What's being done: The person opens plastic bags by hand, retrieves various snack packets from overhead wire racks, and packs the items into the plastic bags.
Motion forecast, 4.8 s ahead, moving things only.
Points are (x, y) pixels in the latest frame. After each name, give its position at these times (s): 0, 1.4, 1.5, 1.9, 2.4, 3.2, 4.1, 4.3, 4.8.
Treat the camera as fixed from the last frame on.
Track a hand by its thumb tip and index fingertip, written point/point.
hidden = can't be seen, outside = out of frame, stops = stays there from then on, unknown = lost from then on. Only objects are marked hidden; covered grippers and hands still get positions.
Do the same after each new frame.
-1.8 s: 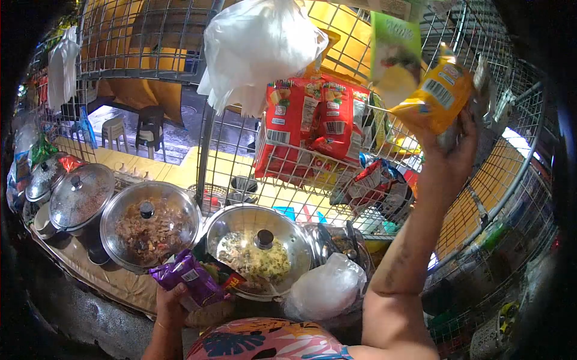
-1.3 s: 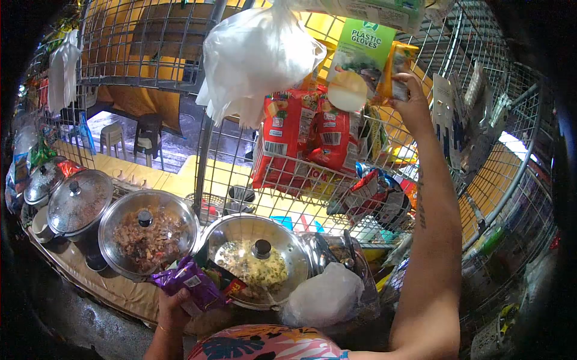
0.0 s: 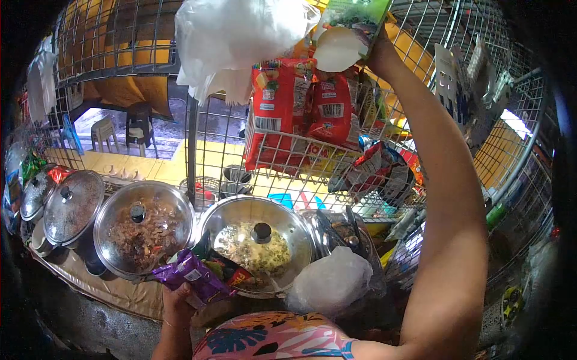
purple snack packet: (192, 278) (187, 290) (182, 299) (142, 302) (66, 275) hidden hidden hidden hidden
dark green snack packet: (223, 265) (221, 275) (214, 283) (163, 284) (73, 260) hidden (15, 193) hidden (14, 179)
green and yellow snack packet: (372, 103) (391, 95) (412, 79) (449, 139) (142, 309) (36, 236) hidden hidden (25, 159)
left hand: (188, 287)/(187, 259) (183, 300)/(181, 274) (177, 309)/(174, 282) (129, 306)/(128, 279) (53, 283)/(63, 257) unknown
right hand: (353, 34)/(350, 25) (398, 79)/(395, 77) (417, 67)/(412, 63) (489, 124)/(485, 127) (157, 251)/(162, 255) (46, 243)/(45, 219) unknown

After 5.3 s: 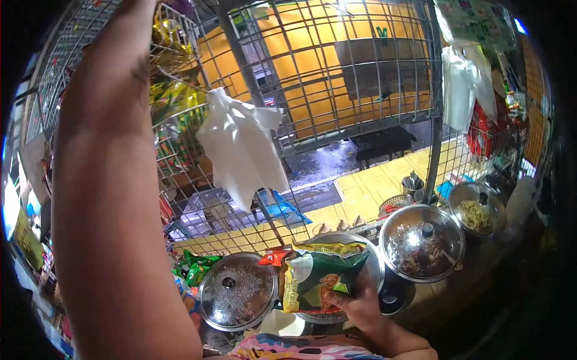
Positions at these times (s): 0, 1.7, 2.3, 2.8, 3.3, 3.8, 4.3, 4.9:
dark green snack packet: (323, 281) (338, 272) (263, 290) (153, 296) (119, 282) (133, 302) (134, 303) (139, 305)
green and yellow snack packet: (329, 247) hidden hidden hidden (77, 225) (105, 244) (29, 130) (73, 75)
left hand: outside (200, 20)/(195, 13) (228, 321)/(202, 297) (167, 312)/(137, 297) (115, 289)/(109, 271) (133, 313)/(126, 293) (133, 312)/(126, 296) (139, 314)/(133, 300)
right hand: (326, 294)/(330, 274) (346, 285)/(348, 267) (274, 303)/(279, 284) (198, 306)/(203, 290) (122, 234)/(98, 194) (136, 248)/(129, 219) (52, 100)/(41, 79) (83, 56)/(78, 45)

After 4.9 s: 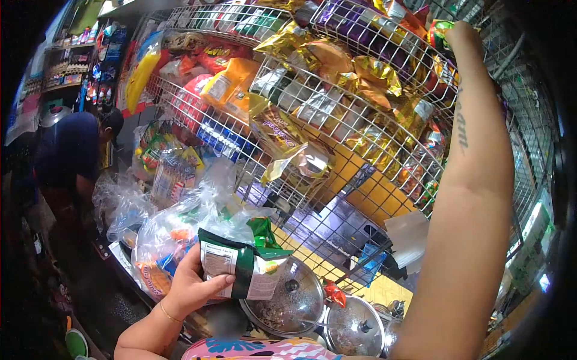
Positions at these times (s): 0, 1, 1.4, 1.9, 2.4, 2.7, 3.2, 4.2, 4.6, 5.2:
dark green snack packet: (242, 268) (262, 285) (263, 287) (242, 300) (226, 306) (232, 306) (210, 308) (245, 262) (507, 83) (489, 78)
green and yellow snack packet: (442, 33) (433, 29) (429, 28) (429, 31) (439, 30) (447, 36) stops
left hand: (232, 280)/(224, 246) (253, 294)/(246, 263) (254, 297)/(245, 265) (235, 314)/(224, 276) (219, 322)/(206, 285) (225, 320)/(212, 283) (202, 321)/(183, 281) (190, 324)/(181, 297) (210, 315)/(208, 307) (211, 310)/(210, 303)
right hand: (442, 30)/(447, 17) (441, 42)/(446, 23) (435, 34)/(444, 37) (422, 38)/(432, 22) (427, 47)/(438, 23) (412, 47)/(417, 26) (269, 339)/(274, 340) (281, 289)/(282, 274) (498, 93)/(518, 80) (487, 77)/(488, 60)

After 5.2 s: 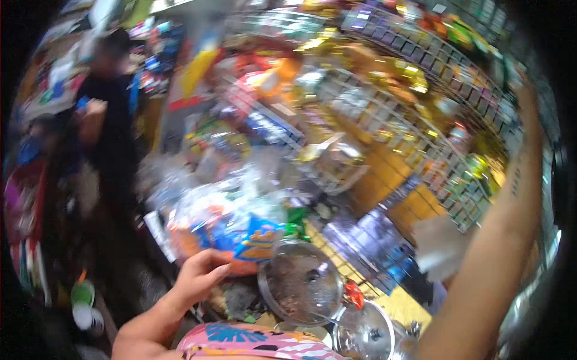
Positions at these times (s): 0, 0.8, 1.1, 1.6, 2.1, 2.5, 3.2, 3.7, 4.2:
left hand: (228, 268)/(229, 263) (236, 282)/(237, 280) (233, 285)/(234, 282) (213, 286)/(214, 283) (196, 291)/(197, 288) (215, 303)/(210, 302) outside/(287, 356) outside outside
right hand: (512, 80)/(511, 62) (499, 83)/(508, 67) (492, 76)/(502, 57) (472, 68)/(484, 54) (480, 76)/(493, 61) (346, 267)/(339, 273) (327, 352)/(333, 352) outside outside

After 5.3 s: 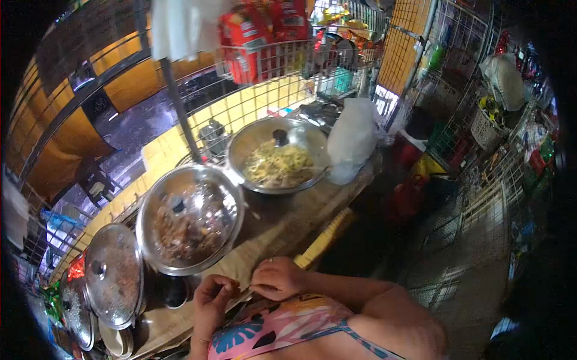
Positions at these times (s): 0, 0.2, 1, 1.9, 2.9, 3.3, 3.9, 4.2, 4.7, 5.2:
black and silver snack packet: (343, 52) (343, 52) (343, 52) (354, 46) (398, 121) (381, 105) (386, 107) (387, 122) (387, 127) (377, 132)
left hand: (230, 287)/(230, 286) (273, 259)/(273, 260) (276, 249)/(276, 251) (341, 186)/(340, 186) (407, 123)/(389, 108) (390, 98)/(376, 98) (392, 95)/(386, 88) (391, 101)/(385, 102) (394, 108)/(386, 106) (388, 118)/(386, 114)
right hand: (254, 289)/(256, 286) (304, 251)/(309, 248) (374, 120)/(380, 116) (353, 37)/(351, 35) (411, 101)/(392, 106) (395, 81)/(372, 88) (409, 119)/(388, 108) (411, 135)/(389, 120) (412, 136)/(394, 126) (401, 133)/(394, 122)

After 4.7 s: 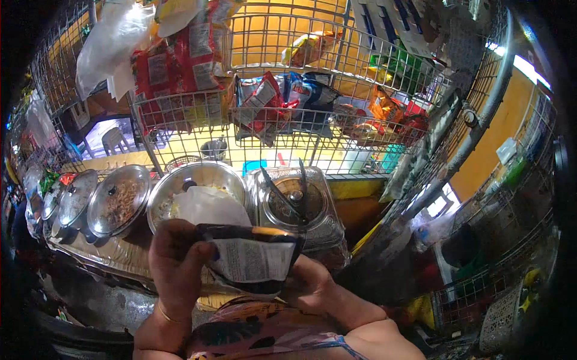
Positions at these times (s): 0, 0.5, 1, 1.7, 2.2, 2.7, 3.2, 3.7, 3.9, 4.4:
black and silver snack packet: (251, 258) (201, 253) (154, 243) (120, 266) (118, 251) (123, 247) (128, 247) (141, 238) (140, 234) (136, 236)
orange snack packet: (309, 49) (309, 49) (309, 49) (309, 45) (349, 76) (349, 101) (340, 92) (316, 110) stops
left hand: (202, 240)/(193, 229) (148, 242)/(143, 235) (144, 254)/(130, 226) (116, 284)/(111, 278) (115, 268)/(107, 261) (120, 265)/(108, 256) (126, 268)/(111, 260) (136, 258)/(122, 249) (137, 254)/(123, 245) (133, 255)/(125, 249)
right hand: (272, 299)/(265, 264) (262, 282)/(255, 260) (239, 248)/(240, 214) (309, 25)/(314, 28) (388, 68)/(397, 71) (369, 94)/(367, 97) (319, 95)/(349, 92) (364, 82)/(367, 85) (381, 31)/(378, 34) (365, 56)/(372, 65)

